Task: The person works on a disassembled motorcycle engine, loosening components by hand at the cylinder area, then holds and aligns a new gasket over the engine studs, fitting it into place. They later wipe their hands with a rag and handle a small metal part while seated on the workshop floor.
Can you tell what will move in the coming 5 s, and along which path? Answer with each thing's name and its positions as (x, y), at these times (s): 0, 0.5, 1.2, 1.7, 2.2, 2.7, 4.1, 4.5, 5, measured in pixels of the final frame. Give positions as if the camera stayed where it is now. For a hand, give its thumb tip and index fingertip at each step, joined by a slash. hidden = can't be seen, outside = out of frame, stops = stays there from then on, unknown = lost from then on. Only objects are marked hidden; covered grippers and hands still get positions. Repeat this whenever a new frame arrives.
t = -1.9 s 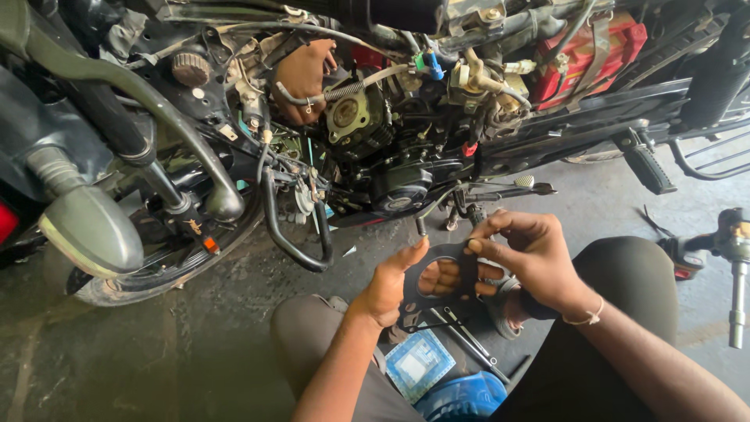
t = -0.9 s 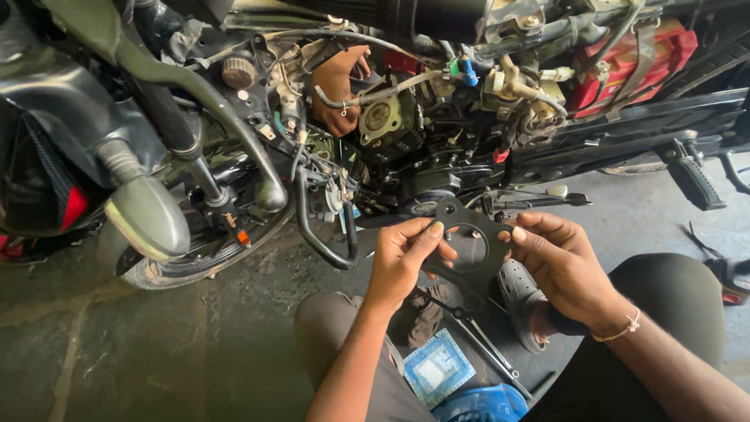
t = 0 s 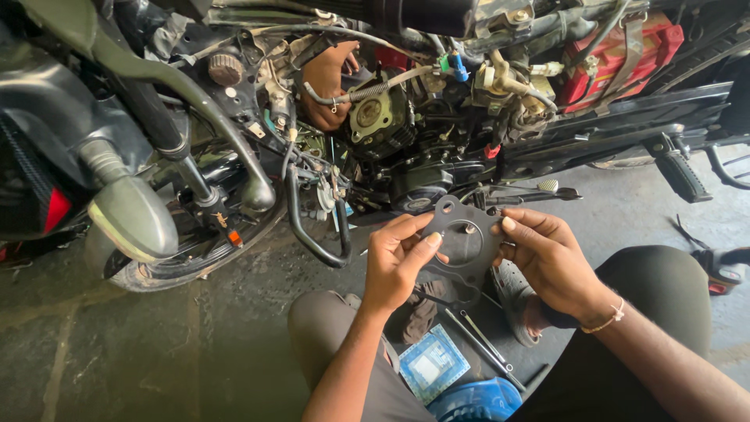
dark metal cylinder head gasket: (461, 247) (458, 247) (423, 245) (408, 234) (412, 243) (432, 195) (399, 215) (404, 204) (412, 196)
left hand: (434, 237)/(439, 214) (434, 239)/(440, 217) (430, 226)/(457, 216) (426, 246)/(450, 236) (425, 243)/(456, 239) (382, 225)/(391, 194) (379, 218)/(386, 196) (385, 205)/(394, 189) (384, 186)/(400, 180)
right hand: (512, 221)/(496, 220) (511, 223)/(499, 220) (495, 245)/(497, 198) (467, 222)/(455, 200) (466, 228)/(460, 203) (485, 195)/(491, 176) (458, 235)/(455, 222) (445, 195)/(443, 178) (449, 180)/(451, 163)

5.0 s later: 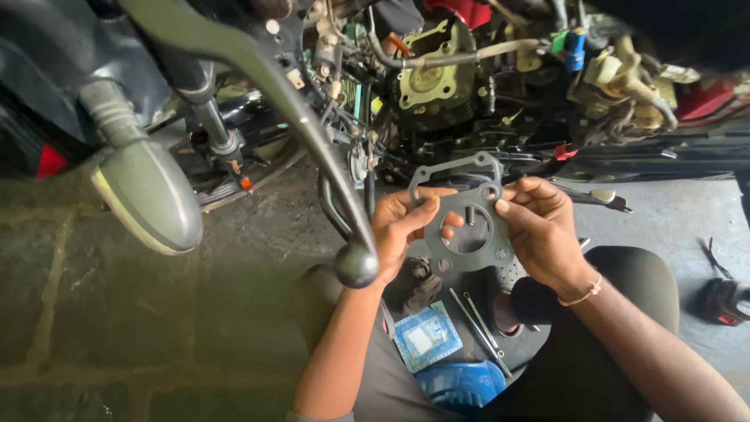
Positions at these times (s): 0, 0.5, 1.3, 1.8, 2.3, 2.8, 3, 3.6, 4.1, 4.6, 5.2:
dark metal cylinder head gasket: (462, 217) (452, 207) (433, 194) (427, 192) (449, 194) (444, 176) (445, 175) (439, 172) (438, 185) (445, 172) (461, 152)
left hand: (435, 203)/(452, 196) (414, 192)/(431, 198) (390, 179)/(416, 180) (391, 190)/(407, 179) (410, 212)/(417, 197) (405, 197)/(409, 181) (406, 198)/(409, 181) (401, 201)/(403, 182) (393, 194)/(402, 182) (379, 116)/(372, 95) (379, 82)/(374, 58)
right hand: (507, 204)/(516, 187) (496, 197)/(507, 184) (473, 181)/(492, 161) (469, 183)/(479, 178) (486, 178)/(496, 168) (476, 196)/(492, 162) (477, 194)/(494, 164) (476, 192)/(490, 164) (467, 205)/(469, 188) (444, 206)/(449, 190) (458, 185)/(463, 167)

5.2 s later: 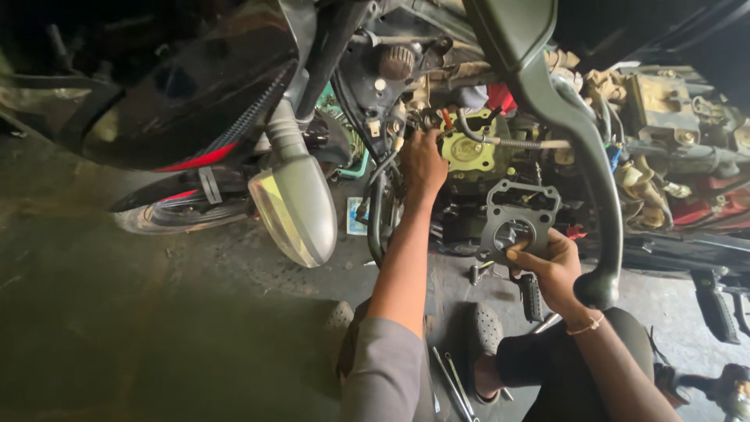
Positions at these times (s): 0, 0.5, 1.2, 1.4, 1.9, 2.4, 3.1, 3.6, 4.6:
dark metal cylinder head gasket: (518, 226) (505, 228) (506, 225) (505, 228) (504, 231) (502, 227) (502, 239) (512, 237) (553, 259)
left hand: (436, 152)/(437, 131) (437, 153)/(440, 132) (484, 121)/(485, 114) (478, 124)/(480, 112) (451, 98)/(446, 88) (470, 106)/(460, 89) (480, 189)/(485, 191) (479, 219)/(483, 212) (533, 275)/(520, 233)
right hand: (512, 255)/(518, 240) (502, 257)/(507, 246) (504, 253)/(510, 244) (504, 256)/(510, 249) (504, 259)/(508, 249) (506, 254)/(506, 245) (515, 266)/(510, 250) (530, 260)/(531, 240) (581, 288)/(592, 284)

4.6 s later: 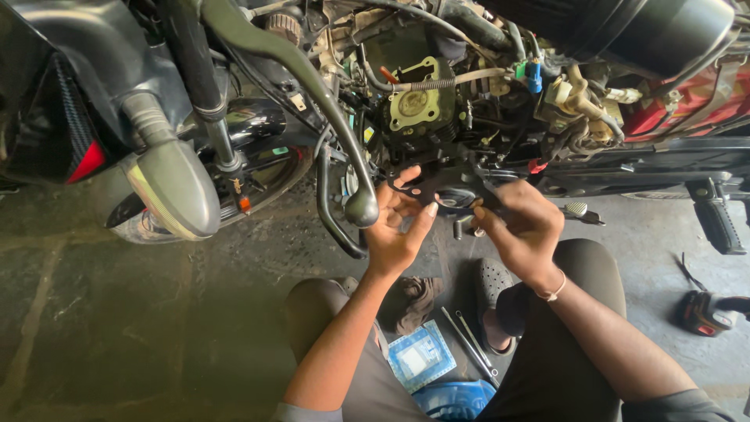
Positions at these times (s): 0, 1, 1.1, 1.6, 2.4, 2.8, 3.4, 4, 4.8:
dark metal cylinder head gasket: (448, 188) (423, 223) (423, 223) (446, 182) (467, 189) (436, 168) (404, 125) (410, 105) (413, 115)
left hand: (432, 207)/(414, 169) (433, 209)/(415, 168) (434, 209)/(417, 167) (430, 204)/(417, 188) (411, 195)/(409, 176) (358, 190)/(359, 180) (381, 120)/(384, 120) (379, 113)/(389, 118) (387, 122)/(394, 129)
right hand: (480, 211)/(486, 204) (483, 220)/(490, 227) (482, 217)/(490, 218) (465, 224)/(468, 221) (498, 186)/(507, 171) (449, 151)/(453, 136) (425, 110)/(426, 99) (434, 117)/(443, 102) (441, 119)/(445, 109)

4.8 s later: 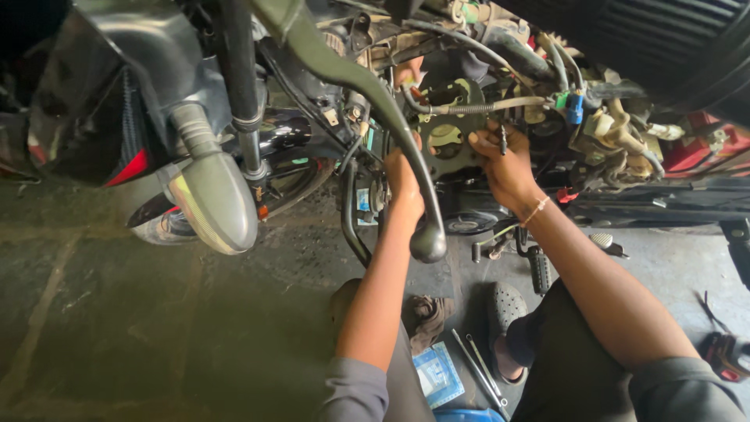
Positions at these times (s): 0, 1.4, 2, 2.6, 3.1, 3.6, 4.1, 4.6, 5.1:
dark metal cylinder head gasket: (446, 131) (435, 155) (432, 155) (430, 161) (433, 159) (435, 167) (444, 161) (440, 158) (423, 155)
left hand: (418, 137)/(425, 145) (405, 161)/(412, 157) (403, 160)/(411, 155) (402, 166)/(408, 166) (410, 165)/(409, 153) (414, 155)/(409, 146) (398, 150)/(457, 134) (395, 150)/(452, 126) (354, 148)/(424, 118)
right hand: (474, 138)/(480, 127) (465, 166)/(475, 152) (464, 164)/(473, 150) (459, 170)/(468, 155) (459, 172)/(466, 156) (447, 190)/(455, 182) (442, 201)/(444, 177) (449, 193)/(454, 179) (470, 174)/(474, 172)

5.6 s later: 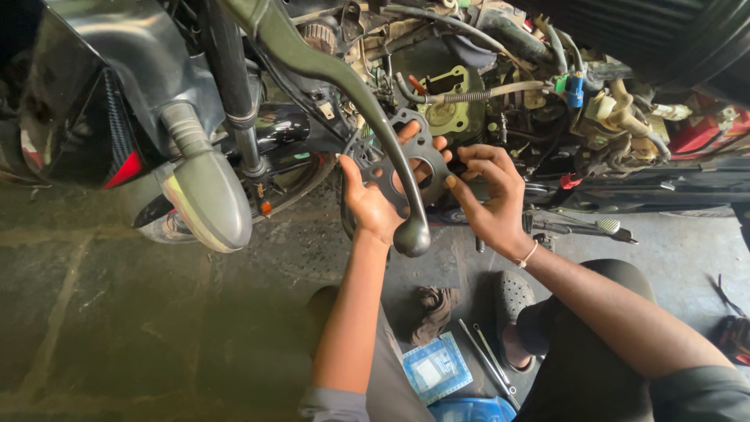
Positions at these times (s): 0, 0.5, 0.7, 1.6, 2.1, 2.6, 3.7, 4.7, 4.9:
dark metal cylinder head gasket: (402, 164) (394, 184) (395, 180) (423, 175) (404, 178) (415, 176) (441, 185) (455, 182) (451, 183)
left hand: (332, 158)/(415, 125) (316, 185)/(409, 139) (343, 192)/(417, 143) (403, 199)/(432, 144) (369, 181)/(412, 141) (371, 174)/(424, 147) (397, 173)/(448, 142) (443, 198)/(465, 137) (437, 193)/(462, 136)
right hand: (451, 179)/(464, 167) (427, 198)/(440, 183) (428, 187)/(445, 171) (437, 177)/(443, 180) (441, 175)/(450, 165) (450, 167)/(454, 163) (458, 182)/(475, 157) (471, 173)/(485, 127) (487, 157)/(493, 121)

